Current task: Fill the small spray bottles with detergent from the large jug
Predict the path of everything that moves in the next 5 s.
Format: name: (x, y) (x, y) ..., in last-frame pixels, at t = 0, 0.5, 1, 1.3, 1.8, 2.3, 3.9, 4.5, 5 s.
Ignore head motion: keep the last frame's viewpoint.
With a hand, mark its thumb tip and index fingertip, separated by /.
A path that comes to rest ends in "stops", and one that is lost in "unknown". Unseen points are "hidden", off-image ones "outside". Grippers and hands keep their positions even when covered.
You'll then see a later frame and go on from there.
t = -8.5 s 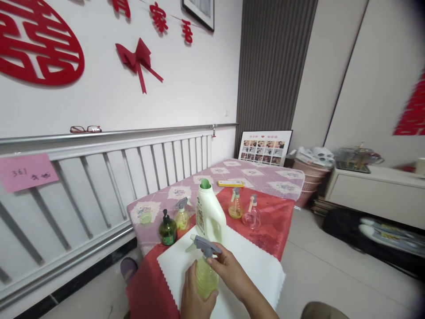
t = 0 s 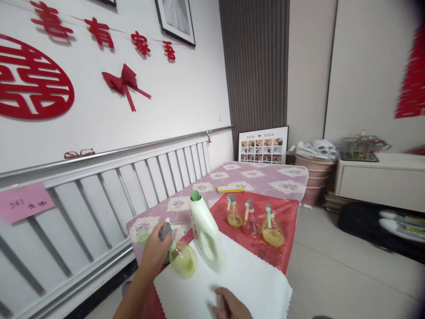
yellow-green spray bottle: (183, 259) (213, 305) (210, 306) (203, 304) (205, 309) (202, 313) (204, 315) (200, 314) (201, 313)
grey and green spray head: (165, 231) (201, 277) (199, 275) (193, 272) (201, 277) (199, 282) (198, 287) (202, 286) (198, 283)
left hand: (168, 231)/(168, 224) (201, 269)/(197, 259) outside/(200, 282) (208, 309)/(193, 284) (209, 313)/(191, 286) (205, 311)/(192, 289) (207, 307)/(198, 284) (204, 305)/(193, 288) (203, 307)/(192, 289)

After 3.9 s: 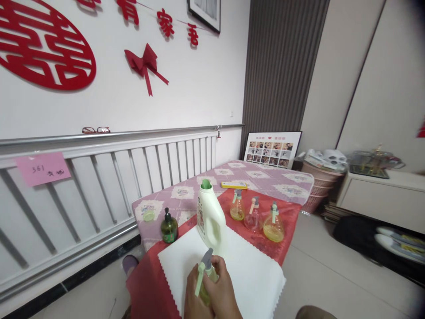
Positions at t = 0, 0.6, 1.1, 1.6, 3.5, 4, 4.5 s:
grey and green spray head: (205, 264) (209, 264) (205, 260) (223, 242) hidden hidden hidden
large pale green detergent jug: (211, 218) (211, 218) (211, 218) (211, 218) (214, 217) (249, 237) (276, 266)
left hand: (209, 282)/(201, 263) (207, 280)/(196, 266) (206, 282)/(195, 266) (211, 295)/(195, 267) unknown
right hand: (204, 270)/(206, 262) (201, 267)/(206, 266) (203, 267)/(202, 261) (213, 246)/(215, 242) (219, 218)/(220, 215) (251, 216)/(256, 222) (262, 238)/(268, 242)

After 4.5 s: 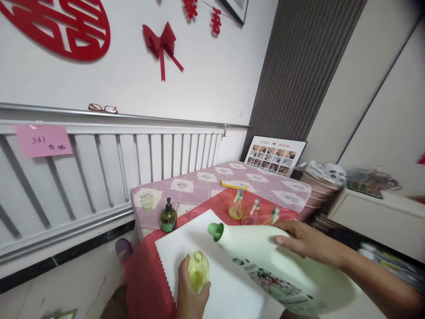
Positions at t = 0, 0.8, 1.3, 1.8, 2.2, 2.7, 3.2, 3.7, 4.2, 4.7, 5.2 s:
right hand: (271, 240)/(274, 244) (258, 249)/(264, 253) (254, 246)/(262, 248) (254, 246)/(263, 246) stops

